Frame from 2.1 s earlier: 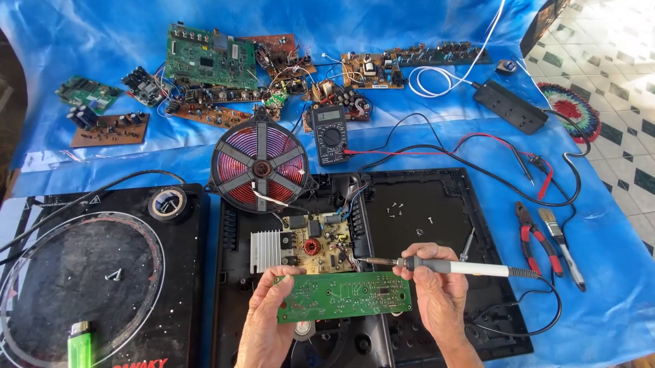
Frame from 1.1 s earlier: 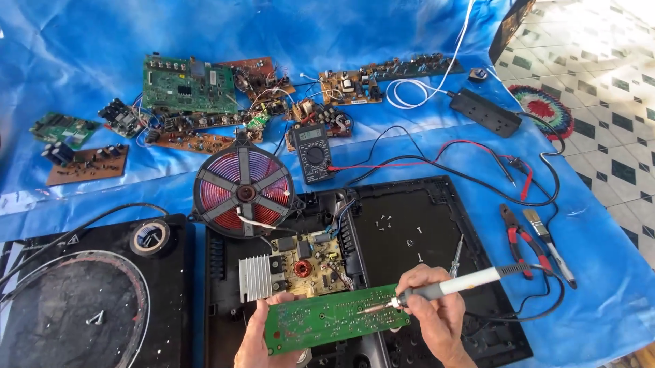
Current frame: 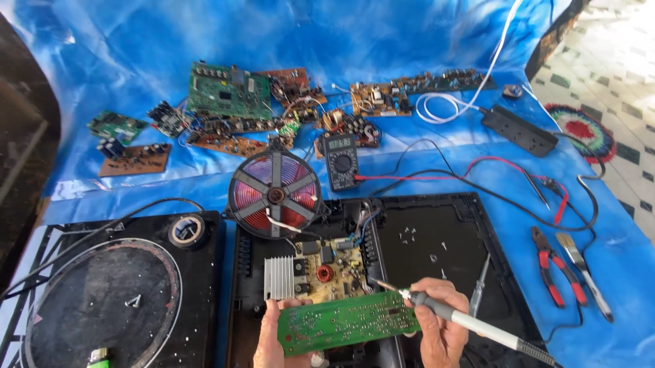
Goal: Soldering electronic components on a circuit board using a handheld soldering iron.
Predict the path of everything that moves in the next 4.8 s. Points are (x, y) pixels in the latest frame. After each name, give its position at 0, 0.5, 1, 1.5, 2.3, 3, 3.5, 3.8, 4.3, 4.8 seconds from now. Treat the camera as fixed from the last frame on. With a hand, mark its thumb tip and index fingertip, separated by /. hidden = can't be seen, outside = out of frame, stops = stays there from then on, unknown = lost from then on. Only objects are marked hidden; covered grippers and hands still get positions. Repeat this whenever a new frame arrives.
long green circuit board: (348, 323) (354, 321) (358, 313) (355, 315) stops
white and gray soldering iron: (451, 314) (462, 301) (483, 297) (487, 324) (490, 312) (490, 313) (489, 319) (472, 347) (476, 364) (471, 365)
left hand: (268, 297)/(295, 303) (277, 295)/(312, 304) (283, 294)/(325, 299) (283, 299)/(322, 303) stops
right hand: (422, 307)/(426, 294) (435, 297)/(436, 283) (455, 292)/(456, 279) (455, 317)/(456, 306) (456, 303)/(459, 297) (457, 305)/(461, 297) (454, 309)/(458, 302) (433, 328)/(442, 326) (442, 334)/(445, 331) (440, 338)/(443, 338)

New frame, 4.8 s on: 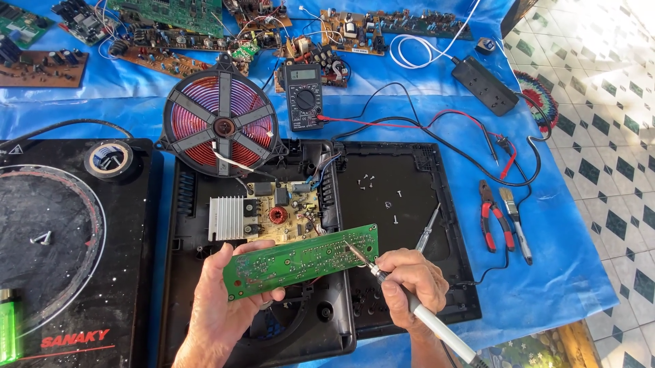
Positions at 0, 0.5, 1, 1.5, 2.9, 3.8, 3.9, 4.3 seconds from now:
white and gray soldering iron: (413, 304) (414, 309) (413, 308) (411, 309) (405, 316) stops
right hand: (388, 280)/(391, 280) (389, 284)/(391, 284) (386, 282)/(390, 283) (384, 283)/(388, 283) (377, 293)/(378, 291) stops

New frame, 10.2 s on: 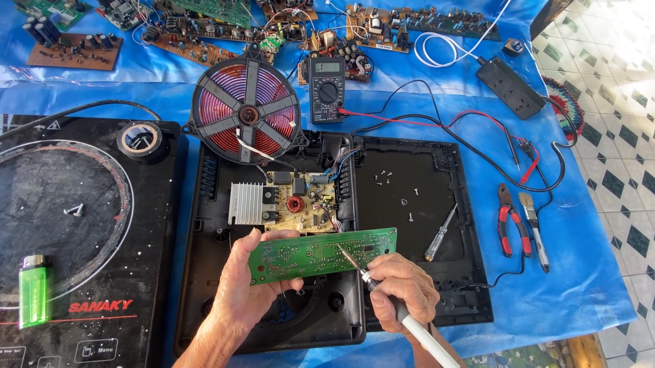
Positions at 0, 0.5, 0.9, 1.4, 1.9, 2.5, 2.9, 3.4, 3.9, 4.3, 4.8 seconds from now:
white and gray soldering iron: (403, 317) (403, 318) (401, 318) (401, 318) (398, 321) (391, 323) (390, 322) (388, 321) (388, 323) (391, 323) (384, 326)
right hand: (376, 293)/(378, 288) (377, 296)/(378, 289) (373, 296)/(375, 290) (372, 296)/(375, 290) (368, 301)/(372, 293) (359, 307)/(363, 296) (359, 304)/(363, 296) (357, 304)/(362, 296) (357, 306)/(361, 297) (358, 304)/(363, 296) (353, 310)/(355, 302)

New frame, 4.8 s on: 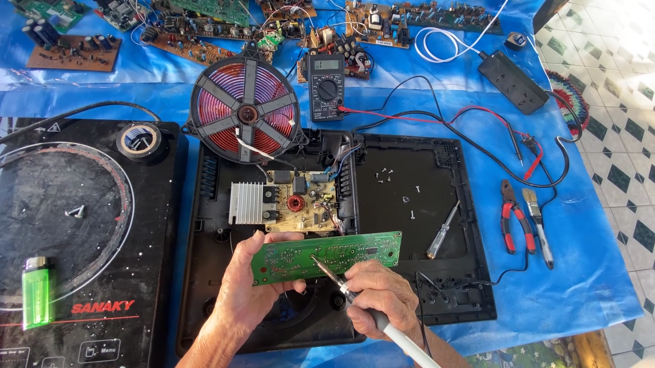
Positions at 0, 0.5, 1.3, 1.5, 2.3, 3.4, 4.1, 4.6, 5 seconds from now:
long green circuit board: (325, 258) (326, 255) (334, 257) (329, 257) (331, 257) (330, 257) (318, 259) (301, 263) (295, 267)
white and gray soldering iron: (385, 325) (390, 306) (385, 330) (401, 337) (386, 319) (384, 320) (393, 325) (472, 302) (497, 283)
left hand: (263, 233)/(282, 245) (263, 231)/(298, 240) (271, 243)/(305, 245) (269, 243)/(301, 245) (272, 241)/(304, 242) (262, 236)/(304, 245) (246, 237)/(288, 245) (218, 251)/(265, 250) (208, 261)/(255, 260)
right hand: (353, 309)/(356, 301) (348, 301)/(347, 286) (344, 307)/(353, 294) (350, 328)/(365, 304) (342, 310)/(350, 288) (340, 310)/(346, 288) (354, 321)/(349, 294) (461, 281)/(426, 280) (447, 267)/(464, 254)

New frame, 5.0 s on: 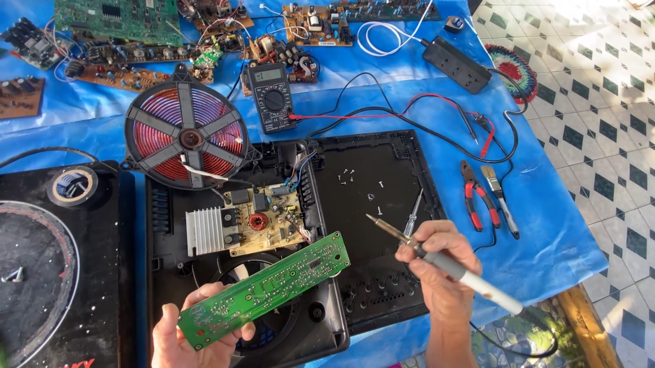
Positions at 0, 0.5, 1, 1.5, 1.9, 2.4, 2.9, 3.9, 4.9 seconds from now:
long green circuit board: (265, 290) (267, 295) (268, 297) (269, 298) (269, 298) (276, 297) stops
white and gray soldering iron: (458, 273) (436, 268) (430, 271) (428, 268) (433, 252) (448, 239) (450, 243) (435, 244) (445, 251)
left hand: (168, 303)/(222, 291) (169, 311)/(225, 299) (170, 310)/(227, 300) (171, 311)/(233, 303) (168, 313)/(233, 300) (183, 306)/(241, 287) (184, 306)/(243, 287) (186, 317)/(243, 293) (184, 315)/(239, 295)
right hand: (411, 264)/(424, 250) (392, 260)/(394, 250) (386, 261)/(389, 257) (383, 260)/(387, 256) (396, 242)/(400, 235) (419, 236)/(418, 222) (421, 238)/(419, 226) (407, 240)/(403, 231) (415, 245)/(411, 241)

